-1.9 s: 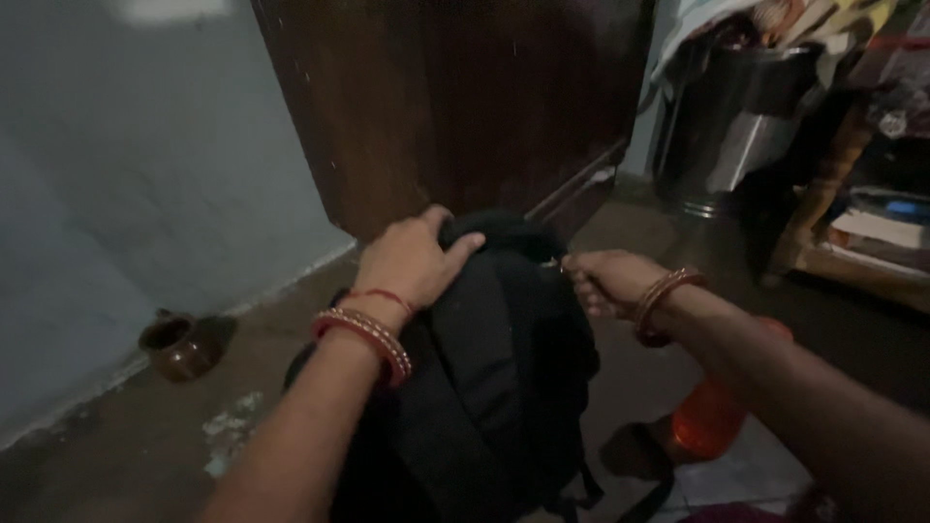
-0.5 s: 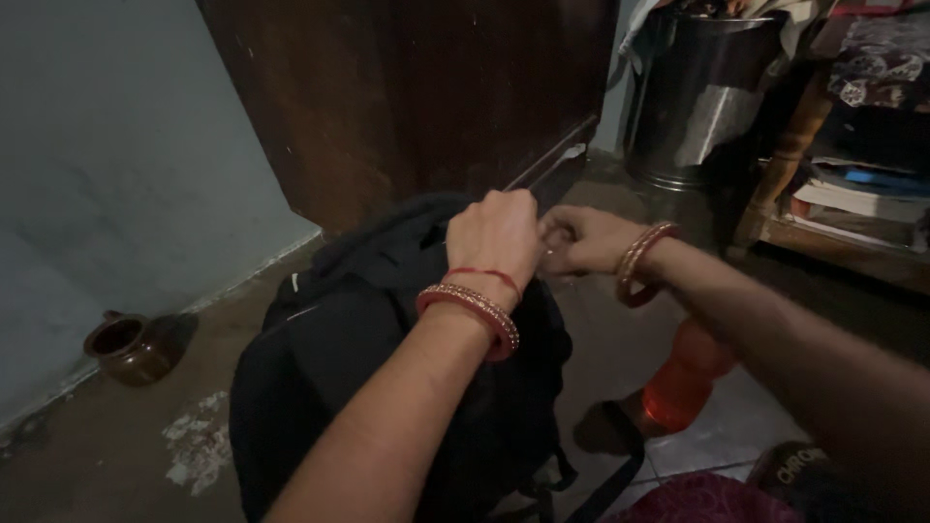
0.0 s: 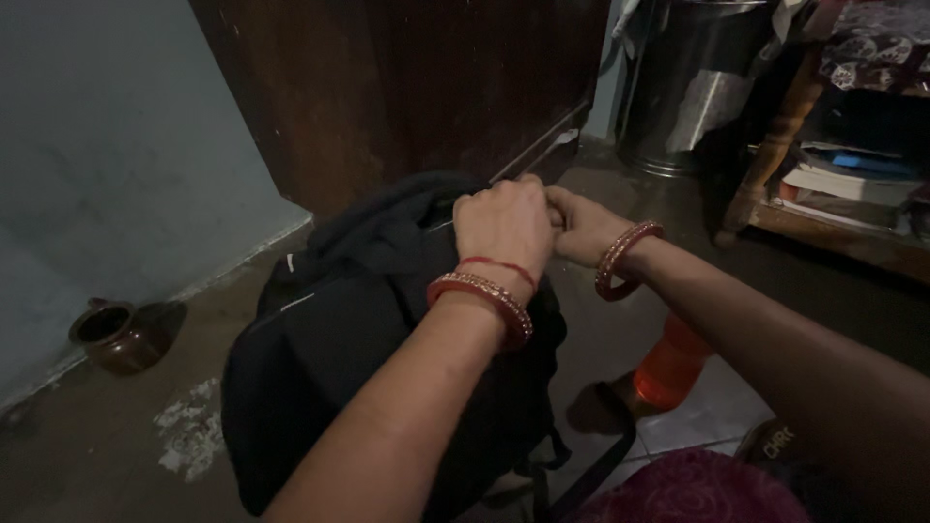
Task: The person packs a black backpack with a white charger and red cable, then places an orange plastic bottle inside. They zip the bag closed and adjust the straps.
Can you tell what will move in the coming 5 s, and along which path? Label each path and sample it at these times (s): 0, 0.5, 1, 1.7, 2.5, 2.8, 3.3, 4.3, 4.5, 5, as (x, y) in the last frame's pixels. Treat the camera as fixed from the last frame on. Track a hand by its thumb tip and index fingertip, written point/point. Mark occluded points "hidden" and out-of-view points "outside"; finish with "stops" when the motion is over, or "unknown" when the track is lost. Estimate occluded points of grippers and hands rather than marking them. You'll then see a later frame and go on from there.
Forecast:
left hand: (540, 204)/(525, 202) (536, 205)/(528, 204) (550, 209)/(542, 198) (540, 225)/(514, 211) (523, 263)/(487, 240) (516, 281)/(480, 237) (501, 292)/(474, 222) (491, 299)/(474, 215) stops
right hand: (533, 244)/(533, 205) (528, 244)/(537, 214) (534, 249)/(535, 223) (545, 250)/(548, 222) (545, 240)/(515, 217) (530, 257)/(512, 224) (513, 239)/(507, 226) (535, 253)/(527, 239) (540, 260)/(534, 251) (549, 292)/(543, 284)

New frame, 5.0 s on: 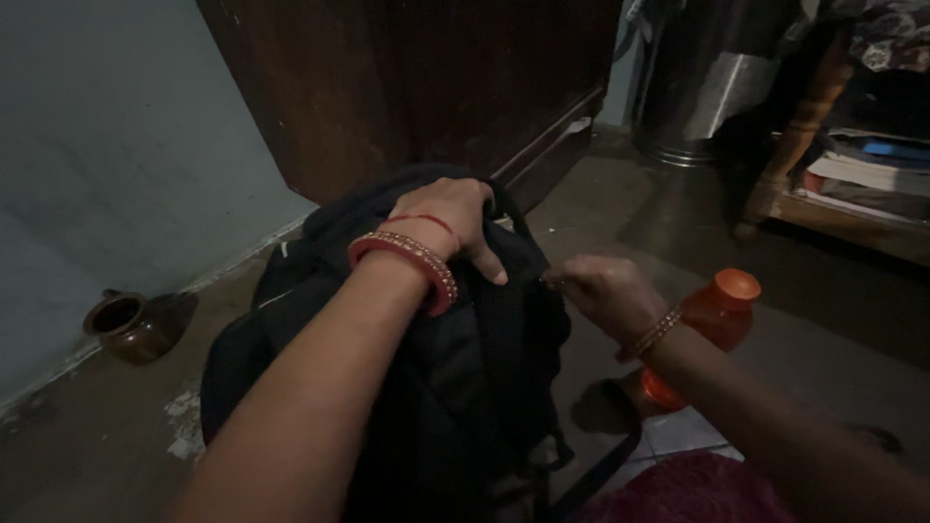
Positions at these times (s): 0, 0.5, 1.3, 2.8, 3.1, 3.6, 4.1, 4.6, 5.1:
left hand: (494, 287)/(482, 214) (516, 288)/(509, 221) (536, 250)/(512, 226) (537, 213)/(526, 214) (529, 208)/(520, 206) (517, 207)/(516, 198) (521, 208)/(512, 207) (519, 212)/(516, 207) (513, 218)/(514, 215)
right hand: (556, 286)/(550, 278) (559, 259)/(564, 256) (538, 223)/(532, 212) (548, 209)/(549, 181) (517, 277)/(528, 233) (518, 271)/(533, 220) (516, 266)/(530, 232) (536, 212)/(528, 202) (532, 235)/(529, 223)

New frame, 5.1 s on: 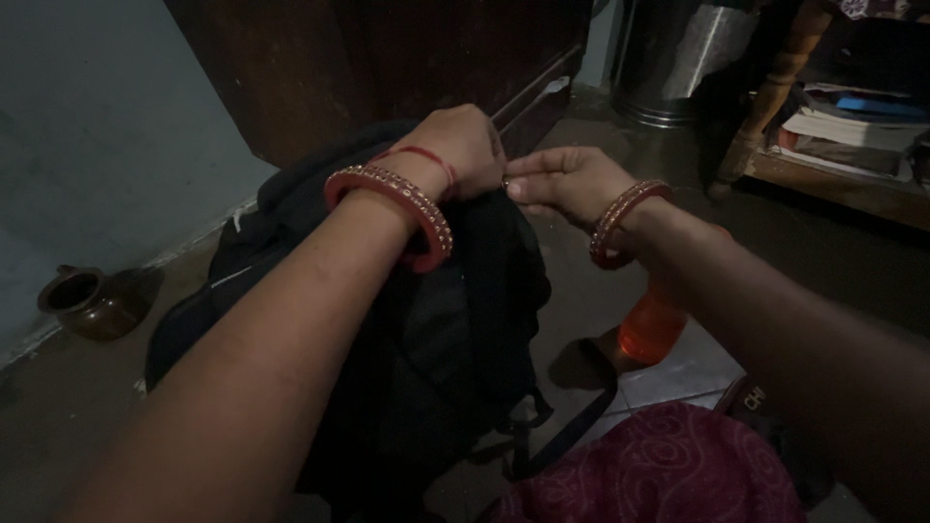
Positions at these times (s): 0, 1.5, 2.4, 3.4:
black backpack: (363, 308) (397, 294) (409, 317) (475, 300)
left hand: (495, 172)/(496, 170) (412, 195)/(408, 175) (356, 283)/(301, 161) (401, 263)/(368, 207)
right hand: (515, 191)/(512, 179) (509, 245)/(490, 203) (473, 218)/(443, 179) (560, 242)/(564, 214)

